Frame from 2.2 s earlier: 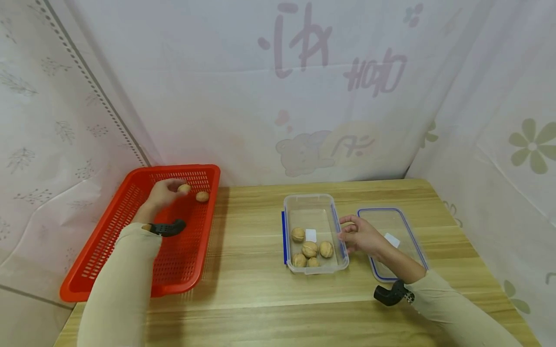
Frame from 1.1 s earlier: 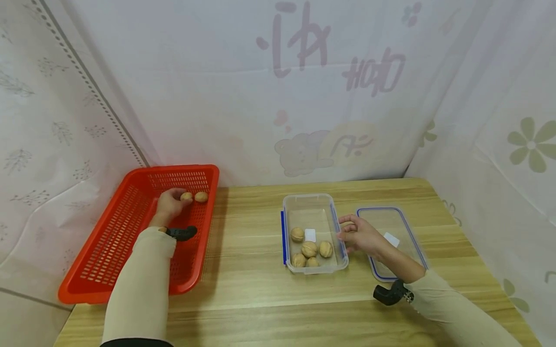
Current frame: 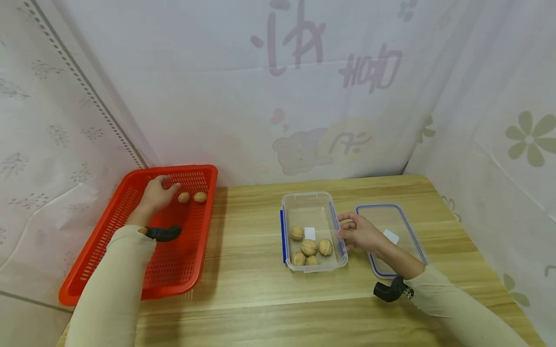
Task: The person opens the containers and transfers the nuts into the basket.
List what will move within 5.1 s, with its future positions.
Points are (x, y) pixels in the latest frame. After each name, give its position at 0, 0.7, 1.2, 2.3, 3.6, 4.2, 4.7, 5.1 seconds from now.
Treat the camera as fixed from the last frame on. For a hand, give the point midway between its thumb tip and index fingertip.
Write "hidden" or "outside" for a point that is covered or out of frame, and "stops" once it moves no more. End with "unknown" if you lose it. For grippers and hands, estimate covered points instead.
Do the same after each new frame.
left hand: (165, 181) (178, 174) (209, 177) (285, 195) (321, 231) (324, 248) (323, 249) (321, 242)

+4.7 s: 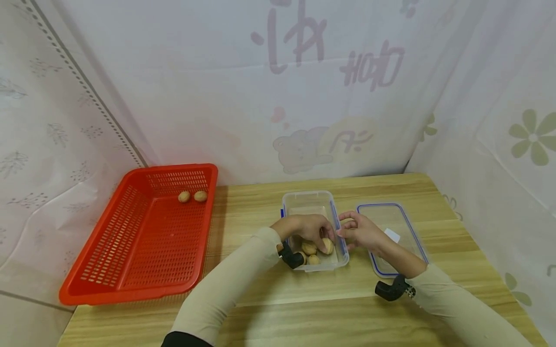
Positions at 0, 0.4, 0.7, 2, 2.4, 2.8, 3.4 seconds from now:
walnut: (327, 246) (325, 237) (324, 231) (290, 174) (260, 162) (224, 155) hidden
left hand: (324, 248) (322, 241) (321, 234) (286, 175) (255, 162) (218, 154) unknown

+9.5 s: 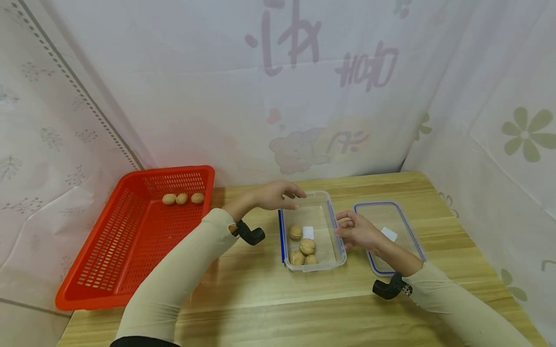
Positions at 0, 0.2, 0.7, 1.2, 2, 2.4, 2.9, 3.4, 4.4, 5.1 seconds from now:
walnut: (295, 232) (295, 232) (295, 232) (295, 232) (297, 231) (304, 219) (304, 205) (302, 197) (268, 167) (229, 167)
left hand: (296, 203) (296, 207) (295, 222) (292, 230) (291, 232) (299, 220) (302, 205) (300, 196) (263, 164) (222, 164)

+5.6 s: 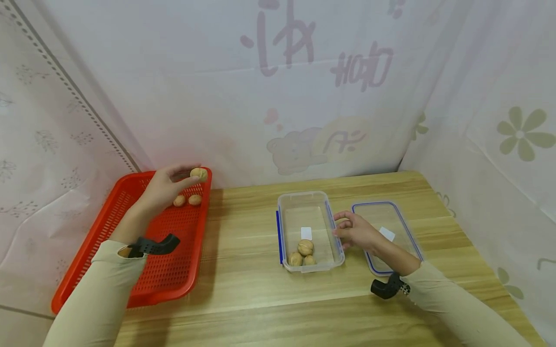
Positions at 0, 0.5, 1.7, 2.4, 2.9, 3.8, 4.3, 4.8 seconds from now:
walnut: (199, 174) (186, 191) (196, 209) stops
left hand: (192, 171) (181, 187) (186, 209) (187, 206) (179, 196) (192, 197) (212, 200) (238, 205)

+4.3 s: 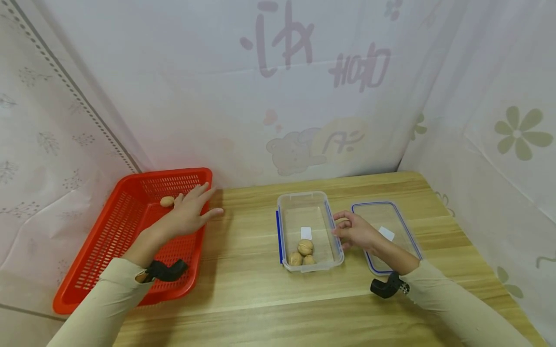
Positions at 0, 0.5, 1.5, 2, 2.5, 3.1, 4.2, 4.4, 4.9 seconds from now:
walnut: (305, 247) (305, 247) (305, 247) (305, 247) (305, 247) (306, 248) (307, 235) (308, 231) (306, 222)
left hand: (212, 200) (238, 205) (287, 218) (301, 226) (308, 234) (303, 247) (304, 236) (304, 233) (303, 225)

